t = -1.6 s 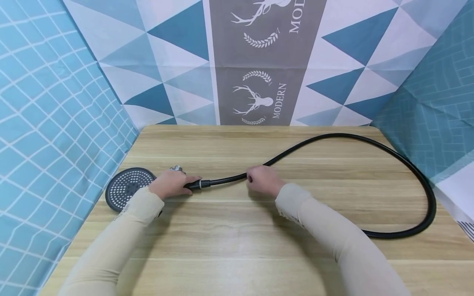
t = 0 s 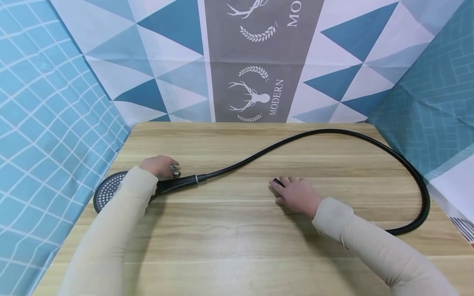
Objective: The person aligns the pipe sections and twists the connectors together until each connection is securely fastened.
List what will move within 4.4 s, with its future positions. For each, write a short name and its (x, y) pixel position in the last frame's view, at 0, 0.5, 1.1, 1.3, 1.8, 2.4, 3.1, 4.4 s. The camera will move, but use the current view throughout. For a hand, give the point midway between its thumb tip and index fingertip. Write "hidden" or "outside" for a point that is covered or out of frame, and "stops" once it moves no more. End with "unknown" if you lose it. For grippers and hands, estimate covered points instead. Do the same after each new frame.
chrome angle valve: (174, 170) (175, 170) (175, 170) (175, 171) (180, 167) (203, 161) (226, 172) (242, 182)
left hand: (169, 170) (169, 173) (169, 175) (167, 176) (177, 170) (198, 163) (223, 175) (240, 186)
right hand: (270, 192) (274, 194) (275, 190) (275, 189) (278, 186) (271, 189) (268, 200) (262, 196)

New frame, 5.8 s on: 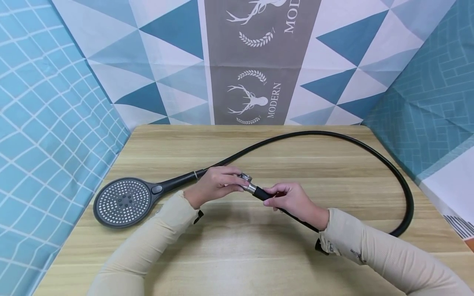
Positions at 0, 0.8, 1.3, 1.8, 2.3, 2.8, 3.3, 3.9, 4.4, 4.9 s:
right hand: (259, 199) (259, 199) (256, 201) (255, 197) (255, 194) (255, 191) (255, 195) (255, 192) stops

